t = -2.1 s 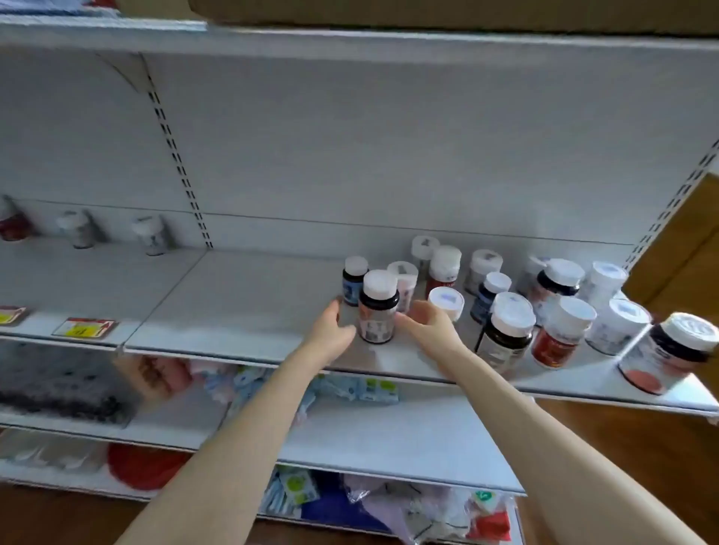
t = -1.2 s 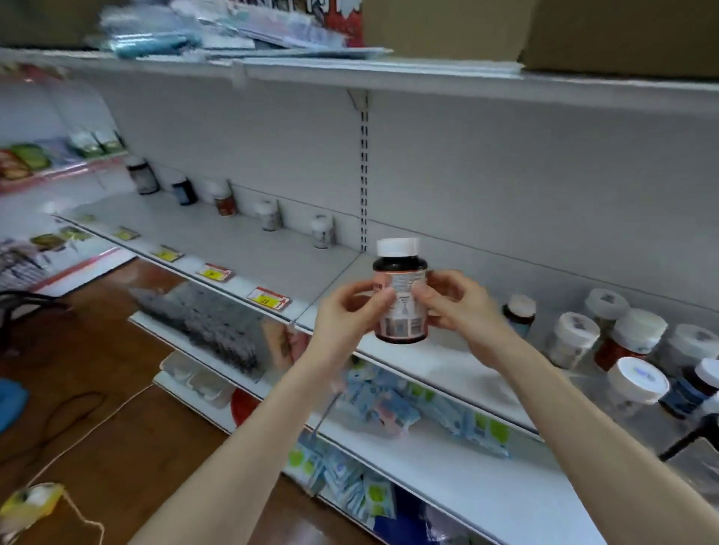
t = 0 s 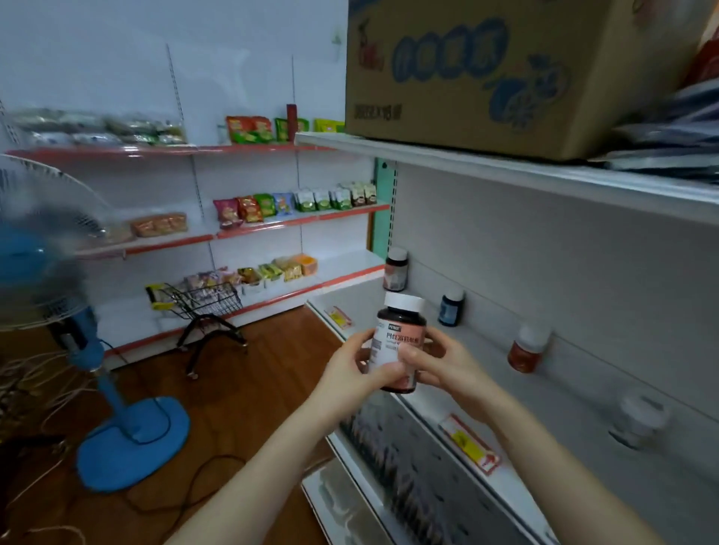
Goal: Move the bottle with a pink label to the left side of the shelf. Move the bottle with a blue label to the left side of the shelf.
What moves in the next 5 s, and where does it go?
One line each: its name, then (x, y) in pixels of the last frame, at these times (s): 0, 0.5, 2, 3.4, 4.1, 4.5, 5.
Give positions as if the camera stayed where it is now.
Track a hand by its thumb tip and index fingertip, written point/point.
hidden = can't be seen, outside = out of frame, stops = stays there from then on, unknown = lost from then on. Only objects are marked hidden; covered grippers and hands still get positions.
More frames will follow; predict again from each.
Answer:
dark bottle with pink label and white cap: (398, 343) (371, 263) (411, 277) hidden hidden hidden hidden
left hand: (409, 363)/(389, 324) (363, 269)/(362, 256) (394, 286)/(397, 288) outside unknown
right hand: (397, 350)/(399, 334) (363, 270)/(374, 258) (398, 278)/(420, 274) unknown

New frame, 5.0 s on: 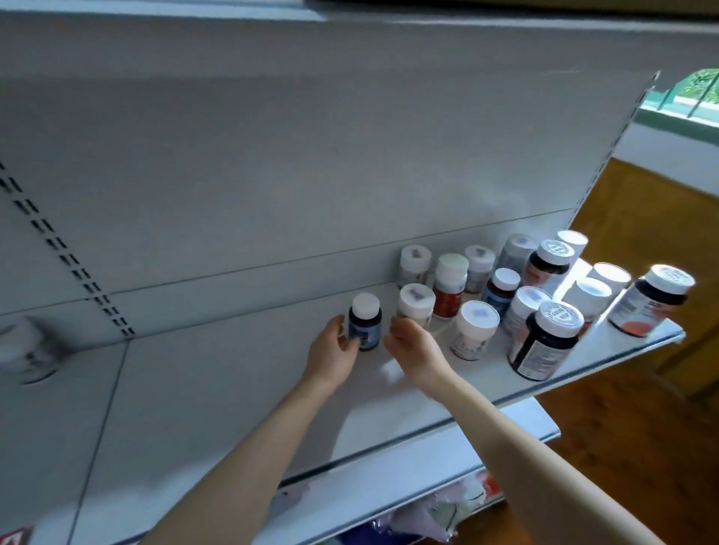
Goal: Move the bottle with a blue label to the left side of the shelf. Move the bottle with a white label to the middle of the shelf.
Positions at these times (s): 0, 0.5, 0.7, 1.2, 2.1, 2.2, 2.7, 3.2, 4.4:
small dark bottle with blue label: (364, 321) (352, 316) (307, 335) outside outside outside outside outside outside
left hand: (357, 338)/(344, 316) (340, 328)/(335, 308) (294, 354)/(285, 325) outside outside outside outside outside outside
right hand: (385, 340)/(385, 332) (366, 316)/(362, 303) (320, 327)/(316, 317) outside outside outside outside outside outside

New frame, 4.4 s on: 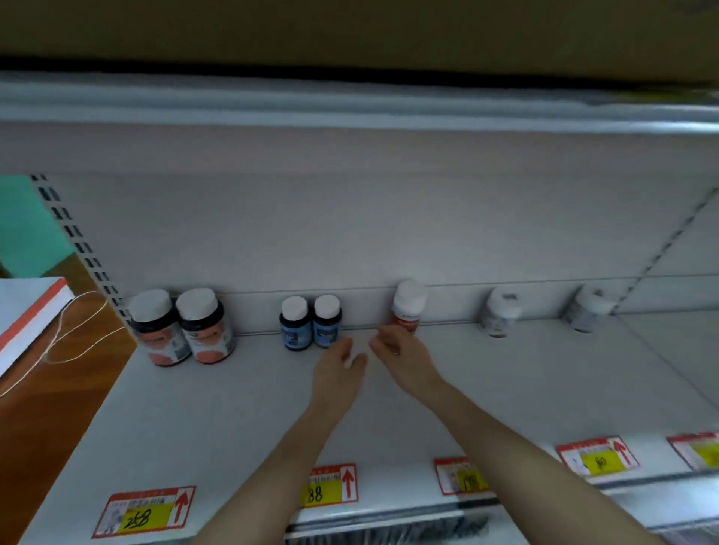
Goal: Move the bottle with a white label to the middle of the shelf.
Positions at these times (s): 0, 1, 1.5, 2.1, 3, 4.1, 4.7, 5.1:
small white bottle with white label: outside outside outside outside outside (618, 369) (557, 348) (553, 351)
left hand: (361, 352)/(356, 348) outside outside outside outside (632, 368)/(622, 370) (566, 356)/(551, 348) (561, 359)/(549, 356)
right hand: (372, 340)/(376, 333) outside outside outside outside (650, 353)/(642, 352) (581, 349)/(566, 345) (573, 346)/(562, 337)

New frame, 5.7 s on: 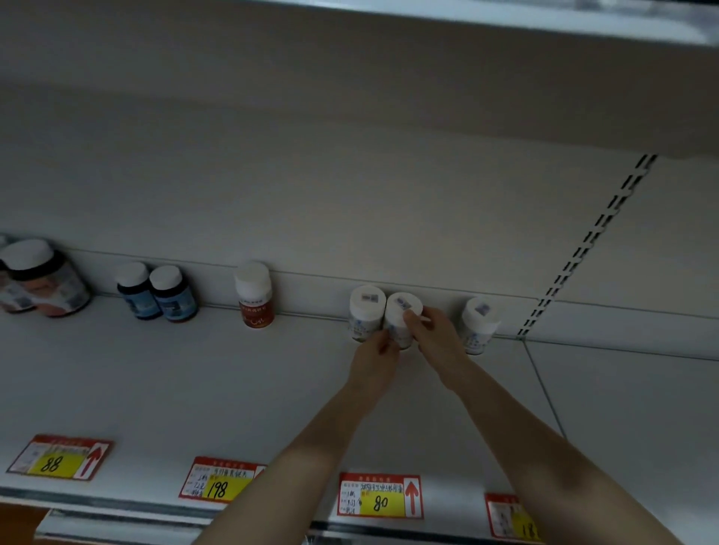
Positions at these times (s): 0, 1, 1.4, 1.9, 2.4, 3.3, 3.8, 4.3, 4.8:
white bottle with white label: outside outside outside outside outside outside (643, 426) (538, 394) (520, 355)
left hand: (394, 344)/(405, 342) (463, 370)/(476, 373) outside outside outside outside (654, 446)/(638, 419) (542, 407)/(538, 389) (521, 367)/(523, 361)
right hand: (408, 310)/(407, 309) (505, 354)/(498, 375) outside outside outside outside (718, 443)/(715, 436) (584, 400)/(561, 399) (551, 352)/(538, 354)

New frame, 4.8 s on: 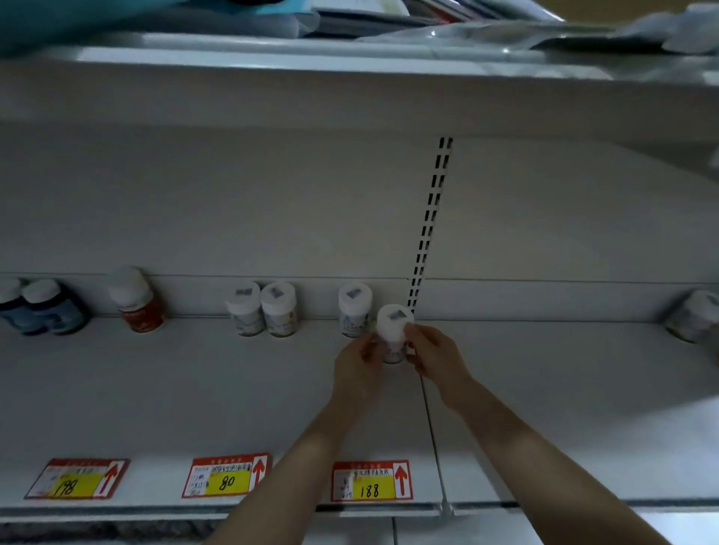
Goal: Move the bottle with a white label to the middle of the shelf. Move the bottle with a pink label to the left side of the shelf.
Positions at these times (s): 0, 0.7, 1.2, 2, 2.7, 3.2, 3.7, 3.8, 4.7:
white bottle with white label: (393, 333) (387, 308) stops
left hand: (381, 342)/(387, 337) (376, 324)/(387, 333) (392, 347)/(401, 361) outside outside outside outside outside outside
right hand: (405, 325)/(400, 329) (395, 299)/(390, 314) (425, 336)/(420, 346) outside outside outside outside outside outside

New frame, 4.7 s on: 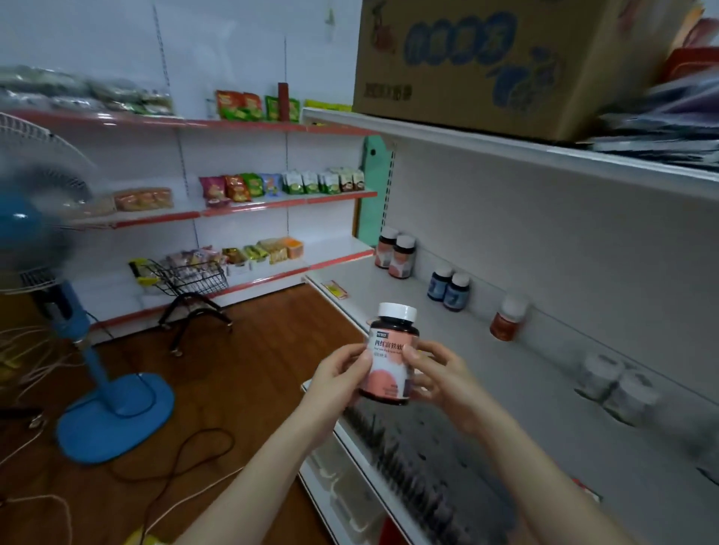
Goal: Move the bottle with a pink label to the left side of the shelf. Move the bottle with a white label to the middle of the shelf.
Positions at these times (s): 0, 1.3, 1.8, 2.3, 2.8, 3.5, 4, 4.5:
dark bottle with pink label and white cap: (390, 354) (360, 242) (367, 244) (366, 245) (366, 245) hidden hidden hidden
left hand: (372, 352)/(380, 344) (352, 252)/(361, 241) (358, 249)/(368, 243) (353, 250)/(356, 249) (447, 301)/(442, 302) unknown
right hand: (401, 350)/(399, 345) (360, 250)/(372, 241) (366, 252)/(381, 243) (380, 256)/(384, 258) (493, 332)/(481, 337) unknown

